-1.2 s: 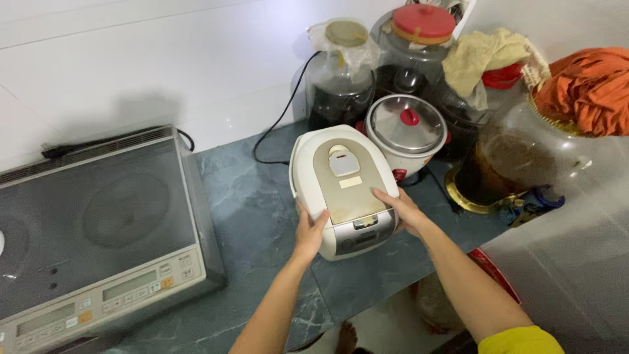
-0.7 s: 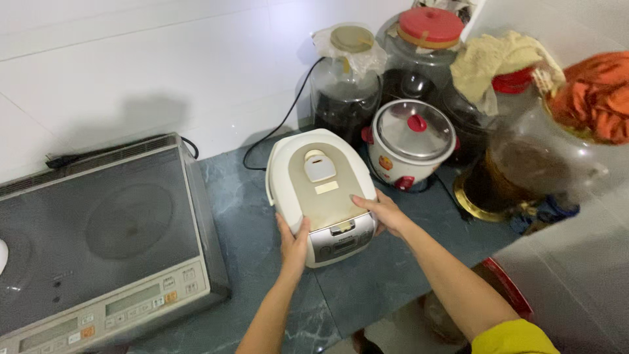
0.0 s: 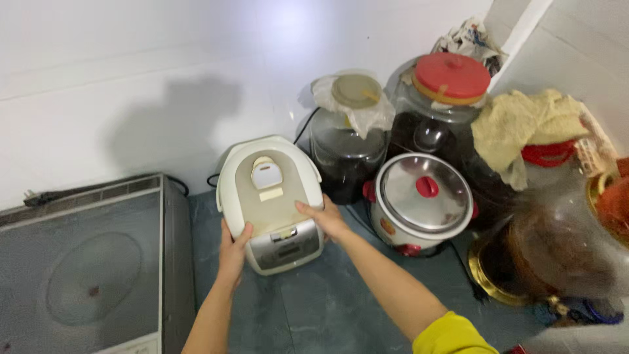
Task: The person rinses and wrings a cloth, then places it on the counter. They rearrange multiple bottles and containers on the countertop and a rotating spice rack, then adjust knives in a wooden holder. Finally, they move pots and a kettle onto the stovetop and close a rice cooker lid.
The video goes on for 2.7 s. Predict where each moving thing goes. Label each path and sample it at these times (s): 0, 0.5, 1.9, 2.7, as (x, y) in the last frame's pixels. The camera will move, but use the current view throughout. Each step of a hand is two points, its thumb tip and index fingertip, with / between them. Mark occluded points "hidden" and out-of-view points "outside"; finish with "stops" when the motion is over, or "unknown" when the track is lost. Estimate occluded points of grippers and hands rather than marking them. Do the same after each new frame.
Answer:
white and beige digital rice cooker: (269, 204) (268, 205) (225, 218) hidden
left hand: (249, 224)/(227, 212) (247, 228)/(229, 212) outside unknown
right hand: (299, 204)/(310, 196) (295, 206)/(308, 198) outside/(88, 333) outside

